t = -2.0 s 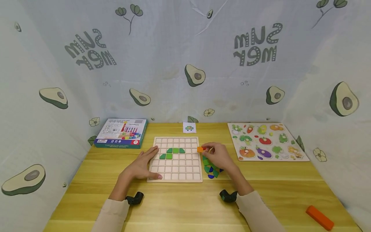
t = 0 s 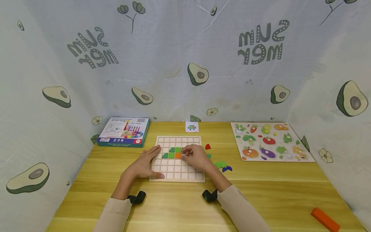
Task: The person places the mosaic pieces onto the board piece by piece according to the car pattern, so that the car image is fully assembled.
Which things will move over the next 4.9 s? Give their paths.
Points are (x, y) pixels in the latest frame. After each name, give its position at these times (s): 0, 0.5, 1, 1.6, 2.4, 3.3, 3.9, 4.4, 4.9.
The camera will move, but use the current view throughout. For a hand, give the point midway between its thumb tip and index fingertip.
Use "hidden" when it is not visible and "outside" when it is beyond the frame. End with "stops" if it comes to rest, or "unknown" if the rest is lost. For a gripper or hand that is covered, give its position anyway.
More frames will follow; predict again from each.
red quarter-circle tile: (208, 147) (208, 147) (208, 146) (209, 146) (213, 149) (202, 150) (188, 153) (183, 154) (183, 155)
right hand: (188, 156) (202, 153) (213, 147) (216, 147) (220, 150) (208, 152) (193, 156) (190, 156) (190, 156)

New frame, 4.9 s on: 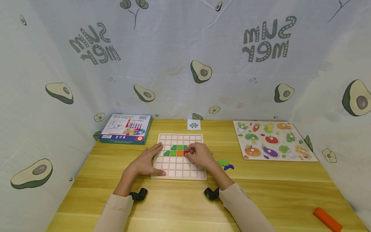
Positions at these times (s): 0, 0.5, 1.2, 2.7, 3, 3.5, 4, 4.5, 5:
dark green quarter-circle tile: hidden hidden hidden (217, 153) (217, 153) (214, 151) (204, 151) (196, 152) (193, 154)
right hand: (192, 155) (194, 154) (213, 152) (224, 155) (225, 154) (220, 153) (211, 153) (203, 155) (199, 155)

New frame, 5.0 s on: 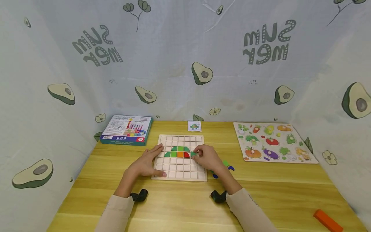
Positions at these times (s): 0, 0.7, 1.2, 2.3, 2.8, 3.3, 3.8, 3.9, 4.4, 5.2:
dark green quarter-circle tile: hidden hidden hidden (212, 167) (212, 168) (211, 166) (201, 162) (199, 161) (184, 160) (168, 160)
right hand: (200, 156) (200, 157) (208, 156) (220, 171) (221, 171) (219, 169) (208, 166) (205, 165) (191, 164) (173, 162)

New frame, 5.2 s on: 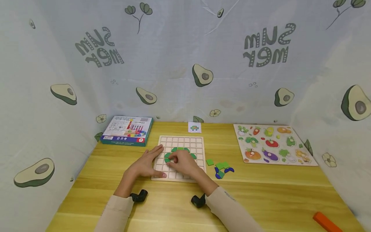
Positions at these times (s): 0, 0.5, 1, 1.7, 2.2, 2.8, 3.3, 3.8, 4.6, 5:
light green square tile: (210, 162) (210, 162) (210, 162) hidden hidden (210, 162) (210, 161) (209, 159) (193, 161) (183, 160)
right hand: (173, 162) (173, 162) (174, 162) (190, 162) (206, 160) (218, 163) (218, 163) (217, 161) (200, 163) (189, 163)

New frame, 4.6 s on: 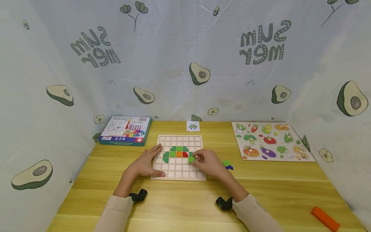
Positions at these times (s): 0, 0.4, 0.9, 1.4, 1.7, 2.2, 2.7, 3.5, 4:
light green square tile: (191, 159) (181, 159) (174, 159) stops
right hand: (198, 161) (188, 161) (180, 161) (178, 161) (178, 161) (179, 161) (190, 159) (218, 157) (227, 163)

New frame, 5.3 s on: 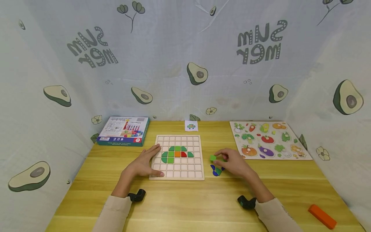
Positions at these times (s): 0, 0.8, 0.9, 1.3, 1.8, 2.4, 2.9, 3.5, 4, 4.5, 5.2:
light green square tile: (213, 158) (197, 156) (194, 156) (188, 157) (180, 158) (178, 160) stops
right hand: (221, 160) (205, 158) (202, 159) (195, 160) (188, 160) (185, 161) (185, 161) (189, 161) (204, 159) (222, 158) (229, 158)

